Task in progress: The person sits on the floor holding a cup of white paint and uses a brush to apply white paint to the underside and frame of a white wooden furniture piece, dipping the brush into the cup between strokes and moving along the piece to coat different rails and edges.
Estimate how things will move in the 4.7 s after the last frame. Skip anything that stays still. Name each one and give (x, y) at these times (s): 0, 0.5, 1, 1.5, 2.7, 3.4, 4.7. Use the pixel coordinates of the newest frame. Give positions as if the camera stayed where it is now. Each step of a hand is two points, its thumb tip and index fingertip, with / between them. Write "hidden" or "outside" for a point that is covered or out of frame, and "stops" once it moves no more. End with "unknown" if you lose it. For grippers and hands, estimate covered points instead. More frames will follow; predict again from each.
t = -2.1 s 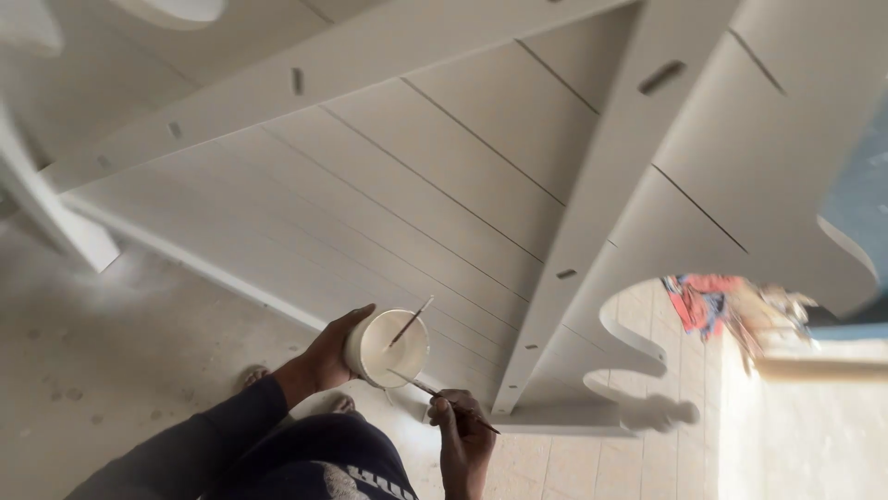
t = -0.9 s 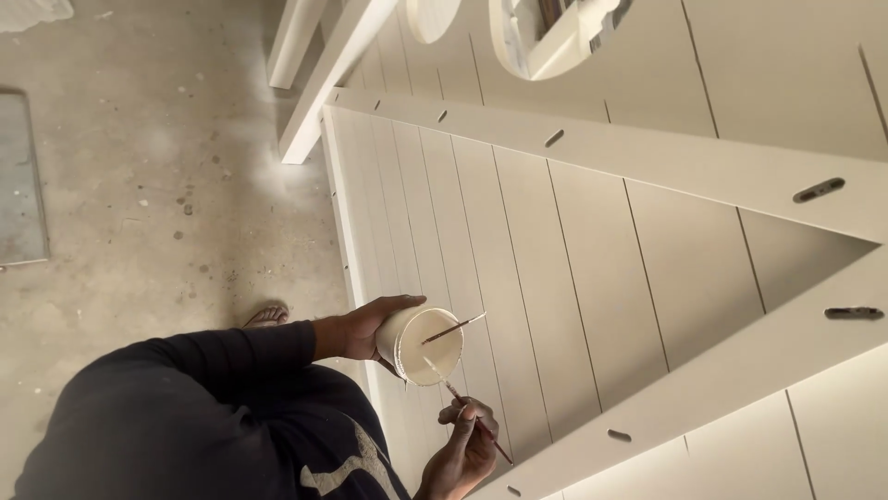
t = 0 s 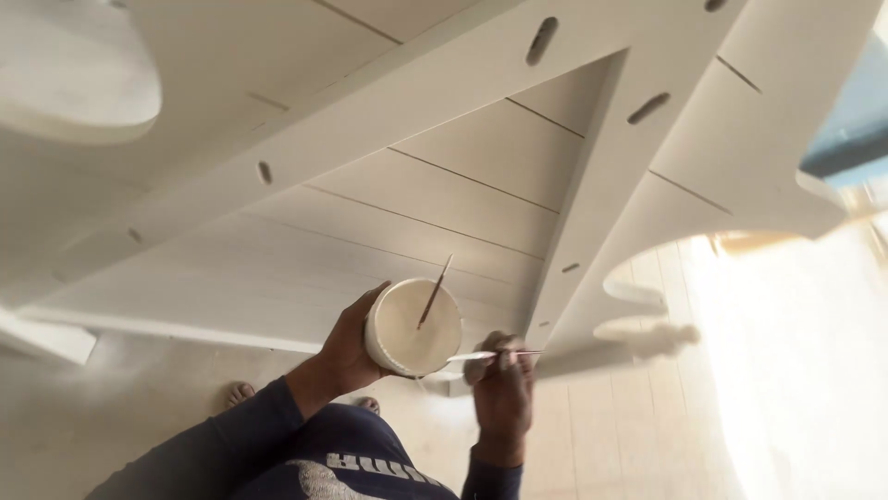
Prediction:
white paint cup: (413, 328) (516, 290) (506, 267) (486, 269) (474, 276) (468, 274) (466, 280)
thin red-handled paintbrush: (494, 354) (685, 356) (754, 248) (725, 220) (721, 202) (741, 184) (720, 138)
thin red-handled paintbrush: (434, 292) (538, 238) (524, 215) (500, 219) (490, 228) (483, 227) (481, 233)
left hand: (382, 285)/(417, 294) (461, 240)/(518, 254) (451, 226)/(502, 229) (434, 232)/(483, 233) (431, 242)/(477, 244) (424, 242)/(470, 243) (416, 244)/(461, 245)
right hand: (511, 351)/(500, 350) (701, 365)/(694, 347) (748, 232)/(756, 229) (716, 189)/(722, 200) (701, 174)/(707, 182) (707, 154)/(722, 173) (685, 126)/(704, 151)

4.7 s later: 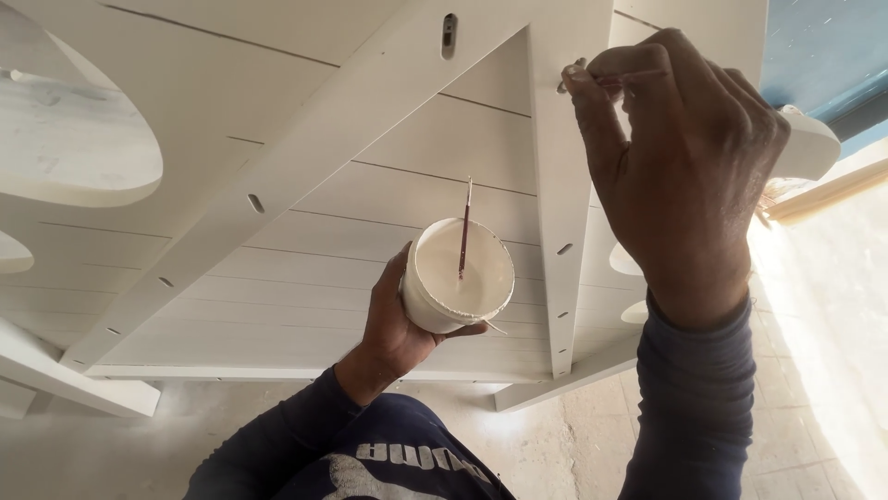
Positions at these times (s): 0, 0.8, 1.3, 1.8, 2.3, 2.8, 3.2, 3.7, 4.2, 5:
thin red-handled paintbrush: (617, 79) (682, 69) (672, 74) (638, 72) (640, 82) (669, 121) (651, 142) (658, 157) (648, 153) (663, 157)
right hand: (584, 75)/(607, 95) (639, 72)/(637, 81) (630, 71)/(637, 87) (601, 62)/(624, 94) (605, 79)/(623, 95) (630, 98)/(635, 107) (626, 107)/(635, 120) (626, 124)/(640, 133) (617, 124)/(631, 130) (628, 129)/(645, 132)

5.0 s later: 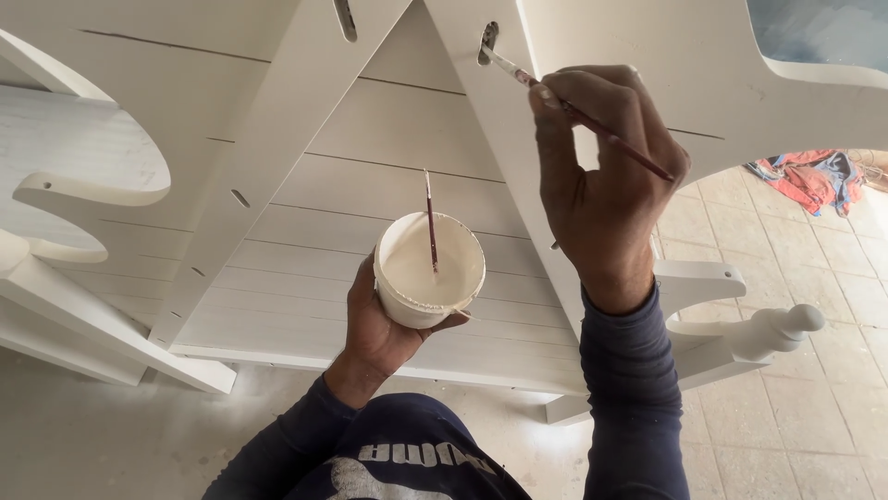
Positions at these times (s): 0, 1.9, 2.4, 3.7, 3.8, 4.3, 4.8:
white paint cup: (429, 269) (402, 266) (386, 291) (395, 306) stops
thin red-handled paintbrush: (579, 114) hidden hidden (433, 301) (432, 302) (453, 312) (488, 334)
thin red-handled paintbrush: (430, 221) (391, 221) (384, 246) (401, 258) stops
left hand: (374, 250)/(432, 238) (331, 253)/(391, 236) (327, 276)/(380, 258) (336, 283)/(382, 271) (335, 282)/(383, 270) (336, 285)/(384, 271) (342, 285)/(376, 280)

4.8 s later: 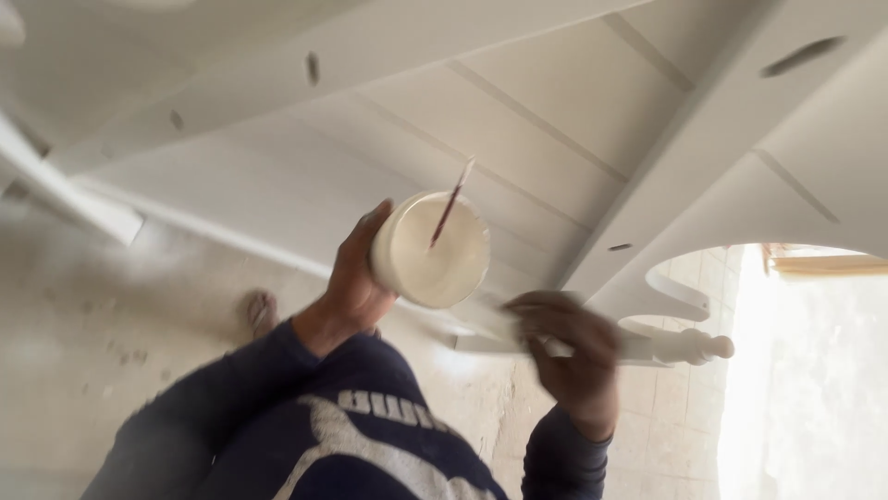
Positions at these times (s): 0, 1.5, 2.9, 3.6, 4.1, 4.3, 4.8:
white paint cup: (431, 250) (452, 238) (443, 238) stops
thin red-handled paintbrush: (552, 329) (832, 218) (878, 161) (878, 160) outside (857, 191) outside
thin red-handled paintbrush: (451, 204) (469, 192) (461, 192) stops
left hand: (379, 211)/(417, 218) (408, 202)/(446, 200) (399, 198)/(437, 201) (396, 198)/(441, 201) (399, 201)/(447, 202) (400, 201)/(446, 200) (395, 201)/(441, 196)
right hand: (523, 318)/(528, 317) (831, 186)/(840, 195) (854, 138)/(859, 168) (852, 131)/(857, 156) (857, 141)/(880, 167) (831, 146)/(852, 168) (852, 135)/(875, 162)

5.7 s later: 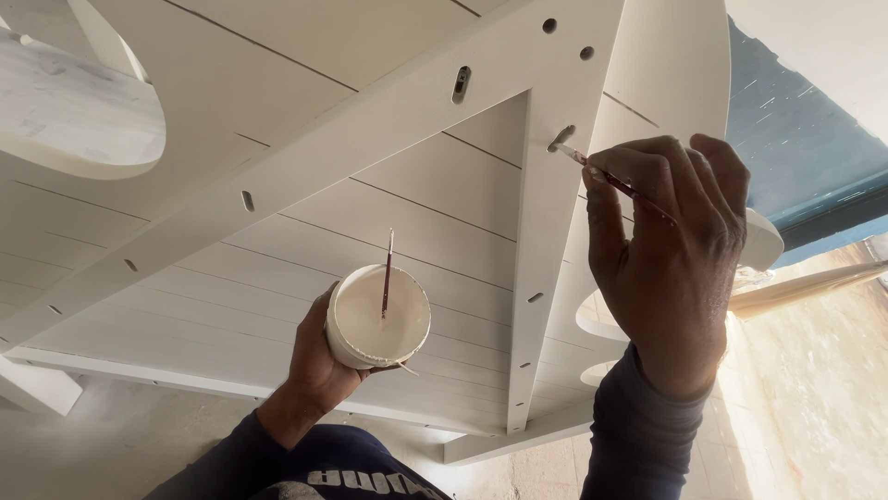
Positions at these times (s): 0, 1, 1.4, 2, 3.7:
white paint cup: (379, 317) (378, 316) (378, 316) (370, 317) (406, 384)
thin red-handled paintbrush: (615, 182) (612, 190) (627, 199) (752, 96) (499, 362)
thin red-handled paintbrush: (387, 275) (386, 272) (386, 273) (378, 275) (407, 340)
left hand: (331, 290)/(375, 283) (328, 289)/(374, 283) (328, 290)/(373, 283) (320, 292)/(369, 284) (367, 356)/(401, 346)
right hand: (587, 159)/(602, 177) (584, 170)/(599, 181) (606, 174)/(619, 186) (539, 156)/(705, 107) (484, 397)/(484, 372)

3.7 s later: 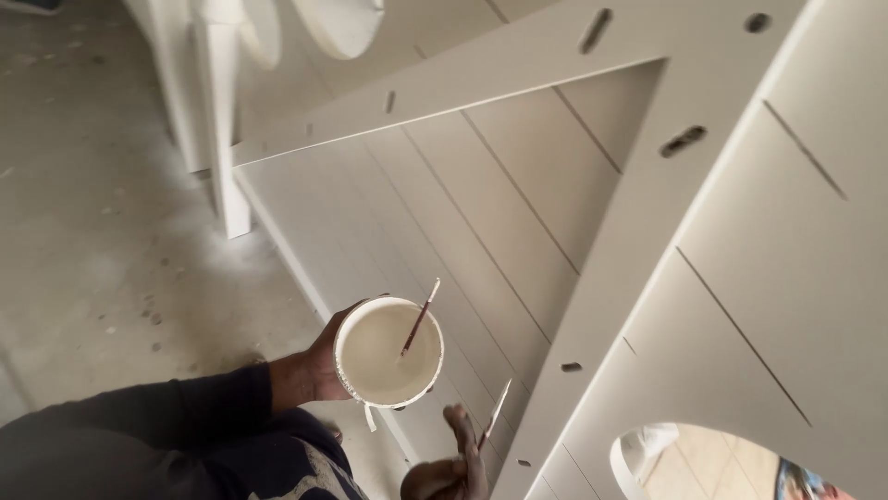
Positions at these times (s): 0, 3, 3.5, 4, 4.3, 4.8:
white paint cup: (388, 353) hidden hidden outside outside outside
thin red-handled paintbrush: (490, 428) hidden hidden hidden hidden (402, 496)
thin red-handled paintbrush: (420, 318) hidden hidden hidden hidden (376, 488)

